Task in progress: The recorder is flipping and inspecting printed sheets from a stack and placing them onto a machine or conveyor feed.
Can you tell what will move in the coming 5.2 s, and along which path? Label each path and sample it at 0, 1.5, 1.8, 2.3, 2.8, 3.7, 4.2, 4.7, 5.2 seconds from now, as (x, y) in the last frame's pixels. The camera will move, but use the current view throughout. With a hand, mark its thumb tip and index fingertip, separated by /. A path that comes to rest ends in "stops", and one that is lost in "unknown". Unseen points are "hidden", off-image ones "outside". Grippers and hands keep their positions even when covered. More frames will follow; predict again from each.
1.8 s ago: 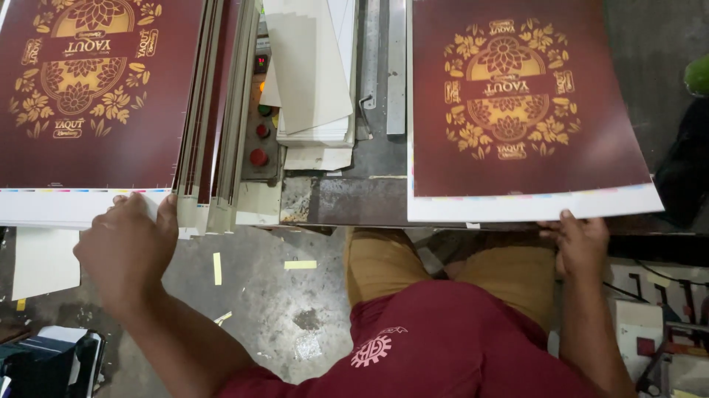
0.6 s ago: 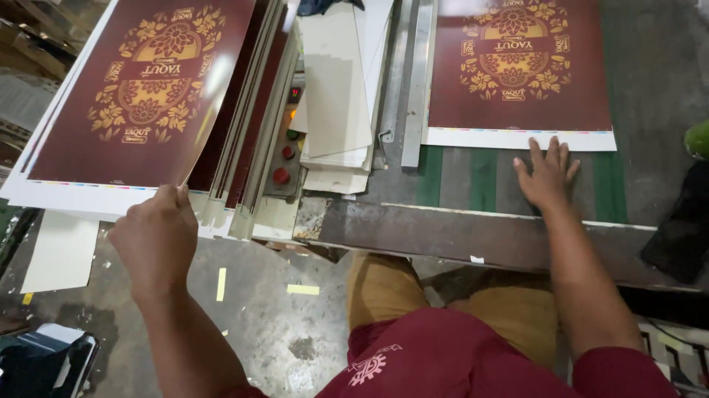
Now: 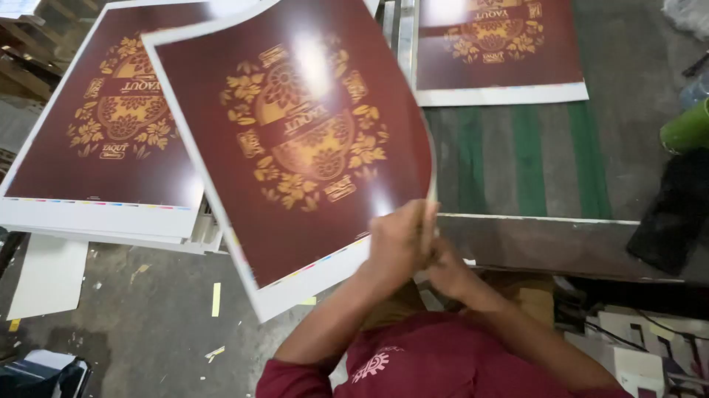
maroon and gold printed sheet: (299, 133) (499, 83) (498, 53) (498, 53) (498, 53) hidden hidden hidden hidden
maroon and gold printed sheet: (122, 97) (144, 94) (146, 101) (328, 127) (475, 137) (511, 120) (506, 79) hidden hidden
maroon and gold printed sheet: hidden hidden hidden (139, 99) (139, 99) (153, 91) (165, 100) (398, 105) (449, 124)
left hand: (434, 211)/(428, 210) (192, 210)/(186, 232) (196, 204)/(192, 226) (453, 210)/(445, 211) (269, 190)/(256, 179) (207, 207)/(199, 223) (219, 205)/(218, 219) (540, 219)/(521, 215) (239, 196)/(219, 188)
right hand: (416, 253)/(416, 238) (559, 173)/(557, 169) (546, 203)/(549, 193) (428, 263)/(429, 252) (546, 250)/(549, 241) (564, 229)/(567, 221) (545, 223)/(547, 210) (501, 243)/(498, 227) (555, 229)/(552, 216)

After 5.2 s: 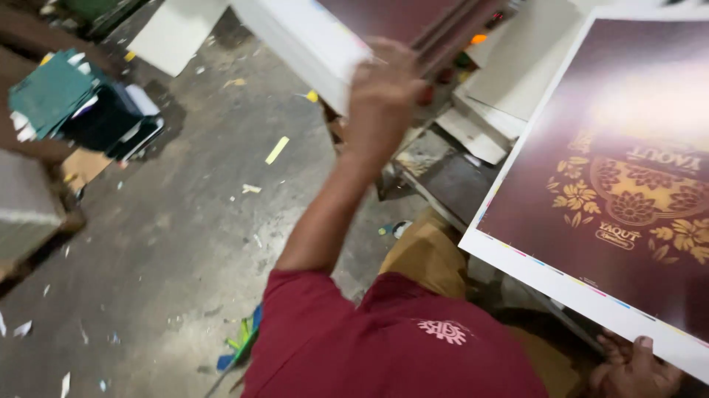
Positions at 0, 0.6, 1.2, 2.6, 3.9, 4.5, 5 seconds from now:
maroon and gold printed sheet: (642, 171) (668, 238) (678, 196) outside hidden hidden hidden
maroon and gold printed sheet: (377, 17) (377, 17) (377, 17) outside outside outside outside
left hand: (415, 83)/(405, 61) (372, 52)/(354, 34) (370, 61)/(344, 60) (511, 136)/(519, 138) (375, 79)/(358, 53) outside/(338, 20) (580, 240)/(576, 234)
right hand: (641, 341)/(650, 329) (620, 393)/(629, 389) (647, 336)/(652, 333) (524, 247)/(531, 222) (662, 324)/(666, 319) (614, 308)/(617, 295) (498, 253)/(528, 229)

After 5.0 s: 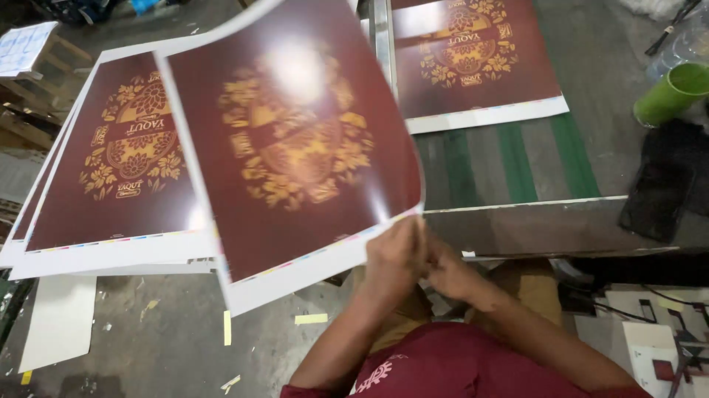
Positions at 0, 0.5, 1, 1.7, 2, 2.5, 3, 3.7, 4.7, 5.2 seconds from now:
maroon and gold printed sheet: (294, 135) (450, 129) (499, 147) (467, 92) (467, 92) (467, 92) (467, 92) hidden hidden hidden
maroon and gold printed sheet: (135, 138) (135, 138) (135, 138) (150, 135) (118, 145) (253, 133) (405, 136) (498, 158) (476, 86) (476, 86)
maroon and gold printed sheet: hidden hidden hidden hidden (208, 126) (208, 126) (208, 126) (188, 140) (254, 140) (412, 145)
left hand: (423, 230)/(417, 230) (268, 217)/(254, 208) (227, 234)/(198, 230) (185, 220)/(181, 244) (163, 211)/(166, 228) (425, 234)/(417, 222) (336, 241)/(305, 212) (218, 221)/(214, 220) (329, 241)/(325, 229) (398, 242)/(391, 226)
right hand: (412, 265)/(411, 232) (537, 234)/(541, 223) (593, 259)/(597, 246) (557, 215)/(566, 203) (522, 232)/(521, 217) (412, 263)/(411, 240) (543, 239)/(546, 222) (609, 280)/(616, 264) (503, 223)/(503, 209) (520, 232)/(522, 220)

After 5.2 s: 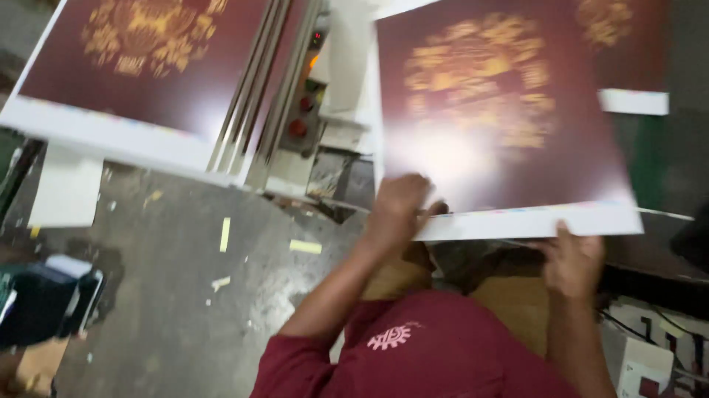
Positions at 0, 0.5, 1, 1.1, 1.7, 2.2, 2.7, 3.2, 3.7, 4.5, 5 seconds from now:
maroon and gold printed sheet: (485, 94) (581, 120) (577, 113) (580, 106) (623, 26) outside outside outside hidden hidden hidden
maroon and gold printed sheet: (150, 22) (150, 22) (150, 22) (150, 22) (150, 22) (150, 22) (321, 53) (384, 87) (359, 64) (324, 85) (398, 36)
maroon and gold printed sheet: hidden hidden hidden hidden hidden hidden hidden (421, 80) (592, 64) (610, 4) outside
left hand: (428, 202)/(426, 184) (295, 139)/(276, 135) (292, 125)/(277, 117) (290, 125)/(276, 120) (265, 149)/(255, 137) (225, 151)/(205, 156) (417, 163)/(398, 182) (481, 178)/(455, 192) (221, 145)/(229, 172) (183, 176)/(187, 198) (316, 152)/(306, 160)
right hand: (557, 222)/(562, 210) (631, 283)/(632, 272) (619, 276)/(619, 271) (623, 278)/(626, 273) (617, 178)/(622, 171) (587, 193)/(594, 182) (451, 219)/(447, 191) (465, 208)/(455, 189) (582, 225)/(584, 220) (624, 140)/(629, 133) (588, 120)/(598, 112)

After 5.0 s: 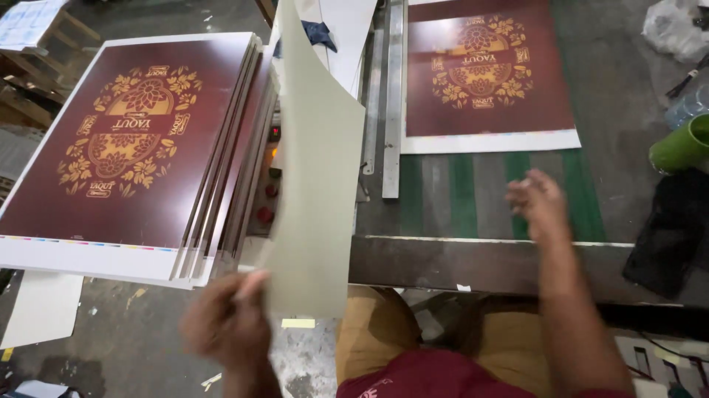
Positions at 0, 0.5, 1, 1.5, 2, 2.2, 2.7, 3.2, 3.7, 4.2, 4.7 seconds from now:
maroon and gold printed sheet: (316, 171) (416, 177) (503, 189) (498, 146) (483, 87) (483, 87) (483, 87) (483, 87) hidden hidden hidden
maroon and gold printed sheet: (127, 133) (127, 133) (127, 133) (127, 133) (120, 152) (195, 146) (314, 142) (440, 139) (507, 153) (494, 104) (487, 73)
maroon and gold printed sheet: hidden hidden hidden hidden (129, 129) (129, 129) (129, 129) (129, 129) (129, 129) (134, 144) (253, 180)
left hand: (260, 272)/(253, 279) (577, 312)/(547, 267) (229, 233)/(194, 221) (197, 252)/(164, 246) (166, 237)/(164, 253) (270, 230)/(272, 231) (416, 260)/(410, 236) (219, 257)/(204, 248) (190, 253)/(154, 248) (150, 258)/(148, 280) (355, 258)/(353, 251)
right hand: (522, 184)/(530, 175) (503, 280)/(505, 264) (571, 285)/(578, 275) (555, 217)/(558, 212) (518, 230)/(522, 219) (439, 258)/(435, 243) (425, 273)/(424, 262) (498, 240)/(503, 235) (577, 253)/(580, 244) (545, 187)/(547, 183) (417, 280)/(413, 252)

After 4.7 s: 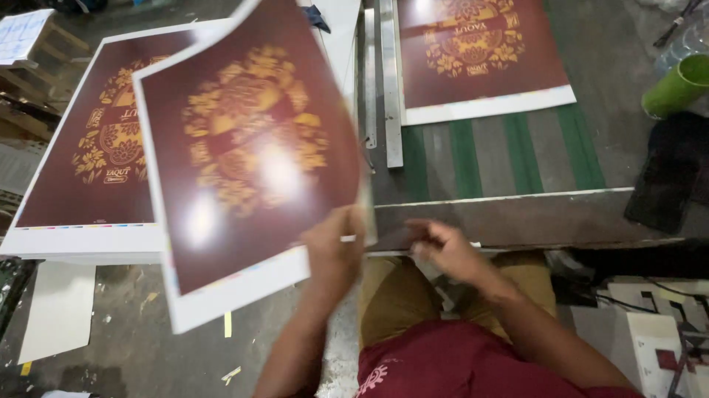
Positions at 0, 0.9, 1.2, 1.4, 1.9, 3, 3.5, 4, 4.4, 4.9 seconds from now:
maroon and gold printed sheet: (255, 138) (495, 137) (488, 124) (489, 105) (479, 55) (479, 55) hidden hidden hidden hidden
maroon and gold printed sheet: (109, 127) (109, 127) (109, 127) (109, 127) (151, 133) (504, 143) (500, 134) (489, 79) stops
maroon and gold printed sheet: hidden hidden hidden hidden (143, 119) (143, 119) (143, 119) (133, 129) (282, 144) (419, 133)
left hand: (358, 221)/(356, 214) (217, 233)/(167, 231) (197, 236)/(175, 236) (194, 239)/(175, 237) (206, 217)/(207, 226) (215, 231)/(187, 224) (195, 237)/(169, 238) (168, 228)/(170, 249) (384, 221)/(377, 227) (352, 214)/(348, 210)
right hand: (419, 245)/(413, 220) (577, 241)/(577, 233) (563, 221)/(565, 213) (551, 189)/(551, 183) (509, 221)/(504, 210) (583, 242)/(589, 229) (571, 228)/(574, 219) (538, 213)/(543, 201) (426, 255)/(420, 232) (502, 233)/(502, 223)

